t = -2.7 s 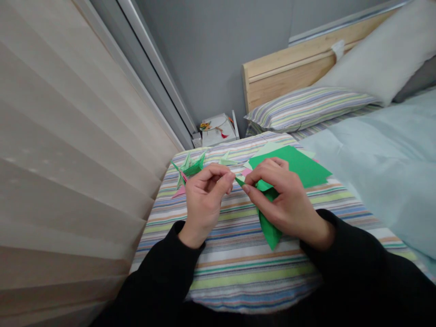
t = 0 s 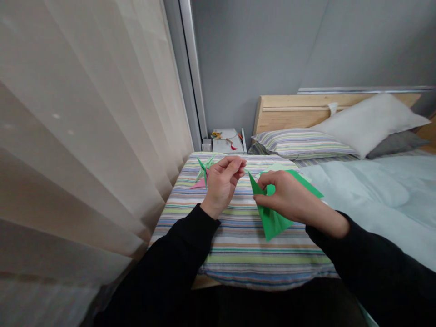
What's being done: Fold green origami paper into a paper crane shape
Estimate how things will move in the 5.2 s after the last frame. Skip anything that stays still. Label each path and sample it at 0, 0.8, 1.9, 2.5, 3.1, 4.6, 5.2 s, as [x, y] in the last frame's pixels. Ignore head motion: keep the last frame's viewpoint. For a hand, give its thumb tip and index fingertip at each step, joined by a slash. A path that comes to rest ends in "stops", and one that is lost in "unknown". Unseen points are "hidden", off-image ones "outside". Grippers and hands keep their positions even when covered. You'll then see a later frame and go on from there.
creased green origami paper: [271, 216] [271, 218] [282, 219] [280, 215] [266, 220] [276, 209] [280, 215]
left hand: [244, 160]/[244, 163] [265, 181]/[260, 182] [272, 181]/[262, 185] [269, 180]/[262, 183] [269, 177]/[261, 180] [271, 183]/[268, 183] [278, 197]/[263, 173]
right hand: [258, 197]/[267, 200] [265, 184]/[264, 191] [269, 185]/[267, 191] [269, 187]/[269, 194] [273, 187]/[269, 194] [276, 186]/[275, 192] [269, 182]/[273, 192]

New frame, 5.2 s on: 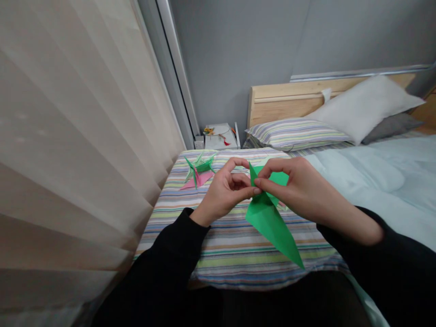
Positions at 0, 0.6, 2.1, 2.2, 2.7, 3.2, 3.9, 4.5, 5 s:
creased green origami paper: [268, 216] [266, 173] [262, 172] [260, 174] [250, 200] [254, 203] [259, 209] [258, 215] [254, 206]
left hand: [266, 197]/[250, 170] [247, 168]/[239, 165] [251, 176]/[249, 175] [252, 175]/[249, 175] [250, 172]/[245, 169] [255, 179]/[250, 182] [258, 188]/[250, 191] [260, 191]/[248, 194] [256, 179]/[250, 183]
right hand: [256, 180]/[261, 190] [281, 172]/[294, 156] [256, 179]/[258, 183] [256, 179]/[261, 183] [254, 179]/[254, 184] [256, 176]/[262, 183] [253, 182]/[259, 189] [259, 169]/[265, 174] [256, 178]/[259, 188]

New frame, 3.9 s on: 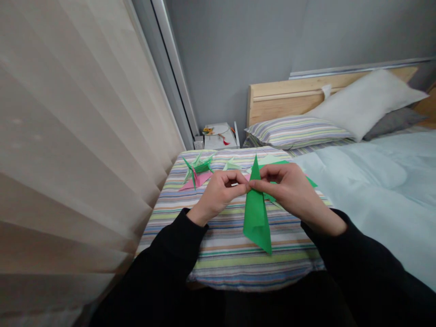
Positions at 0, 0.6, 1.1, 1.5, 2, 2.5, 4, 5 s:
creased green origami paper: [256, 210] [256, 216] [252, 207] [252, 209] [259, 190] [265, 184] [262, 184] [262, 180]
left hand: [255, 189]/[247, 192] [258, 191]/[246, 194] [253, 180]/[247, 184] [255, 181]/[250, 183] [235, 160]/[251, 173] [254, 183]/[248, 176] [256, 190]/[255, 178] [254, 181]/[256, 175]
right hand: [250, 183]/[257, 190] [256, 170]/[262, 174] [253, 179]/[257, 188] [257, 188]/[262, 186] [267, 175]/[274, 177] [283, 171]/[290, 172] [284, 178]/[295, 160] [282, 185]/[285, 178]

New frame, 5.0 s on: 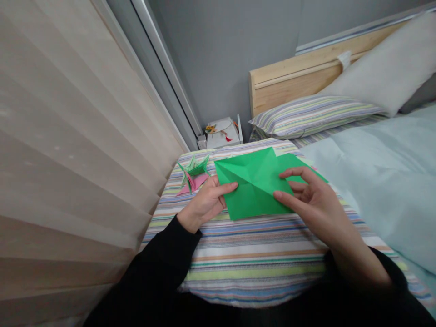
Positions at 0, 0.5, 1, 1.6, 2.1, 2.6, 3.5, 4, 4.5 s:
creased green origami paper: [252, 184] [252, 183] [259, 187] [257, 188] [260, 183] [258, 193] [299, 284] [267, 204] [272, 204]
left hand: [241, 187]/[246, 178] [238, 179]/[235, 171] [246, 189]/[245, 177] [247, 194]/[244, 173] [241, 187]/[237, 171] [239, 185]/[234, 182] [295, 233]/[293, 210] [252, 174]/[268, 167] [245, 171]/[262, 163]
right hand: [273, 191]/[280, 180] [272, 192]/[278, 168] [285, 181]/[304, 161] [280, 185]/[287, 170] [281, 183]/[287, 178] [287, 184]/[292, 184] [289, 226]/[294, 209] [276, 202]/[282, 198] [273, 205]/[279, 196]

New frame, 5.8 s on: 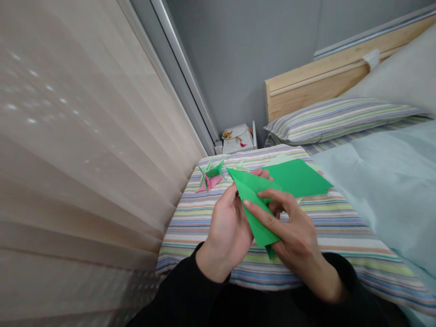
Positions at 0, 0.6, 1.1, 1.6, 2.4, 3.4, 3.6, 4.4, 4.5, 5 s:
creased green origami paper: [258, 204] [254, 206] [256, 265] [258, 237] [265, 234] [278, 236] [278, 239] [274, 236] [274, 236] [265, 244]
left hand: [241, 177]/[261, 173] [257, 181]/[267, 171] [277, 246]/[261, 251] [272, 227]/[259, 225] [271, 224]/[261, 227] [282, 220]/[287, 213] [281, 224]/[292, 217] [273, 224]/[289, 218] [272, 224]/[288, 218] [264, 231]/[278, 226]
right hand: [271, 219]/[245, 202] [266, 234]/[246, 206] [280, 232]/[280, 229] [283, 218]/[290, 223] [283, 223]/[289, 227] [292, 217]/[305, 202] [293, 219]/[297, 201] [285, 224]/[292, 211] [288, 224]/[291, 212] [290, 230]/[298, 228]

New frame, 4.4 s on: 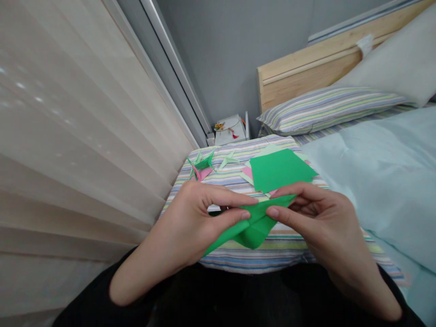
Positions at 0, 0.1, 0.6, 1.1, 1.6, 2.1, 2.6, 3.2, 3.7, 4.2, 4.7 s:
creased green origami paper: [251, 224] [250, 225] [242, 232] [242, 233] [247, 243] [239, 245] [242, 253] [248, 253] [255, 260] [253, 261] [257, 261]
left hand: [250, 213]/[265, 207] [249, 213]/[264, 207] [241, 220]/[256, 215] [240, 221]/[253, 215] [265, 223]/[265, 240] [262, 222]/[261, 234] [270, 227]/[267, 238] [278, 212]/[264, 214] [278, 203]/[269, 209] [276, 198]/[261, 203] [264, 190]/[253, 200]
right hand: [262, 213]/[269, 200] [264, 213]/[269, 200] [266, 219]/[274, 216] [266, 210]/[280, 206] [265, 210]/[281, 195] [277, 198]/[271, 199] [263, 206]/[276, 223] [261, 200]/[268, 211] [254, 212]/[263, 223] [252, 215]/[265, 227] [249, 219]/[261, 229]

